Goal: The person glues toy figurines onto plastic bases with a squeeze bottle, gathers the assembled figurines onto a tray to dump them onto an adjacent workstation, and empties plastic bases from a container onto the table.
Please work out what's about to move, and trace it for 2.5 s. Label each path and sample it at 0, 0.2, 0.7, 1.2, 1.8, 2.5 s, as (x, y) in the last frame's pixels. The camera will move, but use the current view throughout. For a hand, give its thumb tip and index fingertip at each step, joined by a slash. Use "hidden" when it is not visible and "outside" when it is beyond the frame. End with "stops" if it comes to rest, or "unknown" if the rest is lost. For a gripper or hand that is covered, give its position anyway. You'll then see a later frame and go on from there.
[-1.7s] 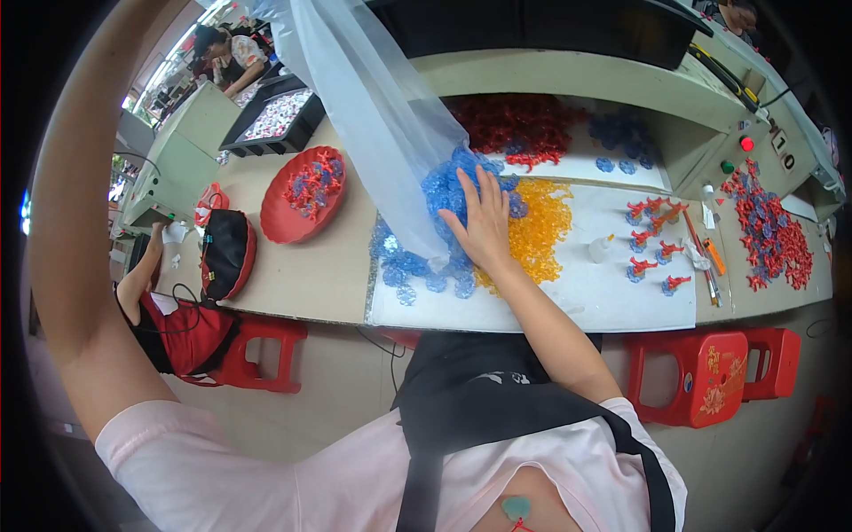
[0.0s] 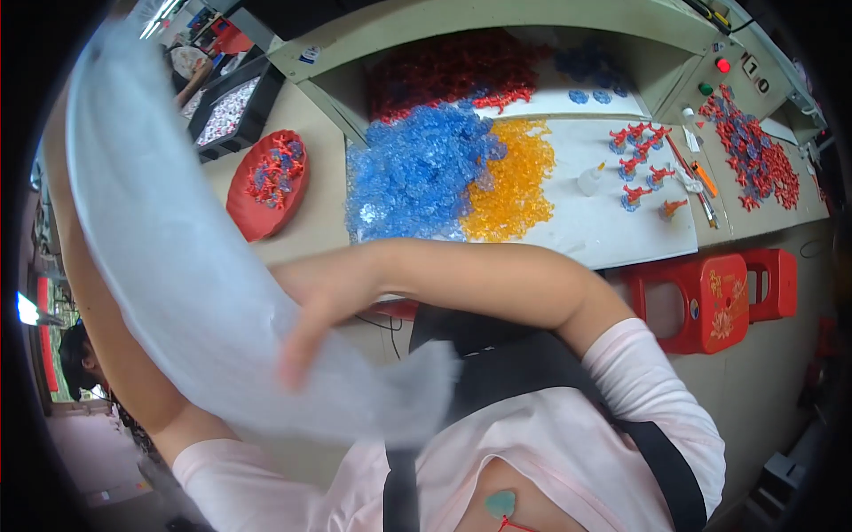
translucent white plastic sheet: (200, 286) (349, 251) (479, 48) hidden hidden hidden
left hand: (101, 73)/(112, 43) (143, 156)/(153, 145) (385, 78)/(394, 64) (401, 4)/outside (407, 131)/(422, 103) outside/(331, 1)
right hand: (287, 386)/(243, 347) (426, 283)/(388, 268) (584, 52)/(589, 36) outside (578, 92)/(565, 73) outside

